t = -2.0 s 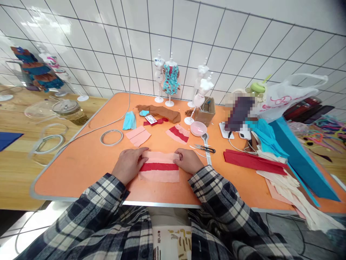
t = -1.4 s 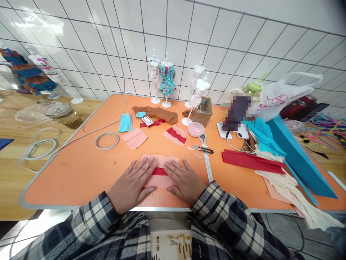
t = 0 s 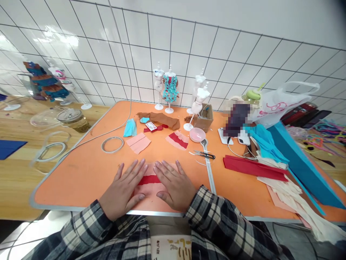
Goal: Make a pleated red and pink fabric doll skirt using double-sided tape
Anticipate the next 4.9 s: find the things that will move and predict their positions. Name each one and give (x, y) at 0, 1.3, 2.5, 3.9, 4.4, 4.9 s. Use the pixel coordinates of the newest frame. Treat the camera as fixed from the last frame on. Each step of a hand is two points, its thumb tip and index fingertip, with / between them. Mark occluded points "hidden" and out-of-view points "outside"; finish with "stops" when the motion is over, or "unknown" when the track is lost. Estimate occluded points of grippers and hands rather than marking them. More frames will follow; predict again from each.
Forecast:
pink fabric panel with red stripe: (151, 180) (166, 148) (154, 160) (162, 156) (162, 158) (162, 160)
black thread snips: (205, 155) (205, 155) (198, 151) (181, 149) (181, 154) (181, 158)
left hand: (147, 194)/(149, 168) (131, 145)/(136, 144) (159, 154)/(162, 155) (161, 156)/(167, 153) (165, 156)/(165, 156) (165, 158)/(168, 151)
right hand: (156, 195)/(154, 169) (181, 149)/(178, 153) (201, 148)/(200, 148) (177, 148)/(180, 156) (168, 156)/(174, 158) (169, 159)/(173, 162)

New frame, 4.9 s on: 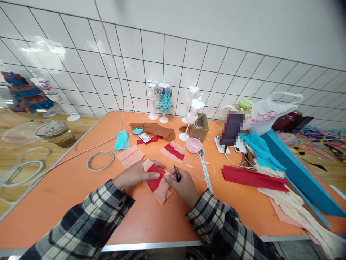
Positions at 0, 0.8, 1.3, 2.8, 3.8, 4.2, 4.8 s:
pink fabric panel with red stripe: (157, 178) (143, 181) (160, 186) stops
black thread snips: (178, 174) (180, 180) (190, 172) (200, 171) stops
left hand: (161, 176)/(164, 167) (147, 173)/(148, 170) (157, 198)/(165, 190) (142, 199)/(143, 196) (140, 196)/(138, 198) (139, 196)/(137, 199) (149, 232)/(166, 217)
right hand: (165, 177)/(169, 179) (171, 181)/(170, 176) (189, 180)/(186, 170) (178, 200)/(177, 200) (176, 197)/(177, 198) stops

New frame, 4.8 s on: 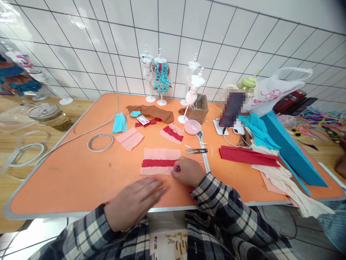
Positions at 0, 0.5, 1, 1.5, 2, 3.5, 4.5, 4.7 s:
pink fabric panel with red stripe: (160, 162) (161, 162) (161, 159) (162, 158) (162, 158) (161, 158) (165, 156) (165, 156)
left hand: (151, 200)/(166, 189) (162, 210)/(166, 176) (168, 194)/(169, 170) (169, 193)/(170, 170) (167, 192)/(169, 169) (144, 166)/(140, 165) (169, 197)/(172, 169) (166, 198)/(170, 169)
right hand: (174, 172)/(176, 174) (175, 171)/(177, 174) (176, 166)/(179, 167) (181, 167)/(185, 164) (174, 181)/(169, 169) (174, 179)/(170, 169) (176, 178)/(171, 168) (177, 177)/(171, 168)

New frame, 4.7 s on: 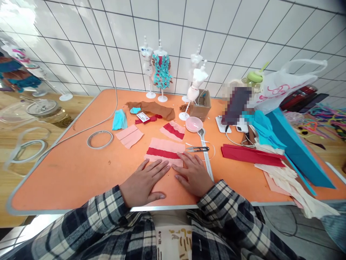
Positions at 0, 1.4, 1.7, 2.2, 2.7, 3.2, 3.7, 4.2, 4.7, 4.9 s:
pink fabric panel with red stripe: (165, 153) (166, 152) (166, 152) (191, 175) (176, 161) (163, 152) (157, 153) (159, 151) stops
strip of white double-sided tape: (214, 147) (214, 147) (214, 147) (214, 147) (214, 147) (214, 147) (190, 144) (186, 146) (211, 146) (212, 147)
left hand: (165, 196)/(171, 167) (146, 185)/(152, 163) (146, 184)/(151, 160) (160, 164)/(166, 160) (165, 159)/(170, 155) (157, 150)/(162, 148) (151, 158)/(155, 152) (151, 152)/(156, 150) (152, 160)/(157, 151) (152, 162)/(157, 151)
right hand: (177, 175)/(172, 166) (184, 170)/(180, 164) (192, 165)/(189, 161) (209, 164)/(204, 160) (179, 175)/(179, 160) (170, 168)/(167, 154) (191, 145)/(190, 145) (189, 143)/(190, 146) (204, 136)/(209, 141) (204, 138)/(208, 141)

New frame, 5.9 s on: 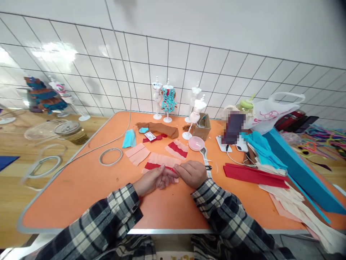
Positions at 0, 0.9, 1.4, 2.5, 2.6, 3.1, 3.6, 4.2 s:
pink fabric panel with red stripe: (161, 166) (163, 168) (165, 168) (168, 165) (168, 166) (169, 167) (167, 165) (162, 167)
strip of white double-sided tape: (216, 166) (216, 166) (214, 161) (206, 165) (196, 183) (183, 202) (160, 185) (157, 182)
left hand: (166, 164)/(176, 178) (169, 175)/(173, 172) (166, 173)/(168, 174) (157, 176)/(157, 171) (157, 175)/(159, 172) (156, 179)/(159, 172) (154, 181)/(159, 173) (149, 181)/(160, 174)
right hand: (176, 170)/(174, 170) (182, 166)/(181, 166) (206, 157)/(207, 158) (206, 165)/(208, 168) (197, 182)/(200, 183) (191, 200)/(190, 202) (160, 184)/(164, 183) (158, 180)/(161, 182)

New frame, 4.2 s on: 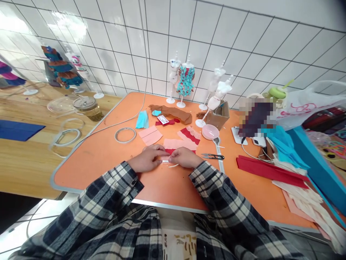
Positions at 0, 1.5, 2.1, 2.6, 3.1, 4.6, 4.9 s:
pink fabric panel with red stripe: (172, 150) (176, 153) (177, 153) (177, 154) (177, 152) (178, 152) (181, 150)
black thread snips: (214, 157) (214, 157) (214, 157) (214, 157) (214, 157) (214, 157) (208, 153)
strip of white double-sided tape: (169, 162) (175, 162) (176, 164) (176, 164) hidden (194, 164) (191, 154)
left hand: (160, 161)/(170, 157) (164, 161)/(168, 156) (163, 161)/(168, 156) (163, 161)/(168, 156) (183, 183)/(191, 165) (189, 172)/(192, 158) (187, 155)/(187, 158)
right hand: (168, 162)/(170, 164) (179, 163)/(180, 165) (187, 163)/(189, 162) (187, 165)/(190, 165) (187, 165)/(189, 165) (194, 163)/(196, 159) (205, 150)/(204, 148)

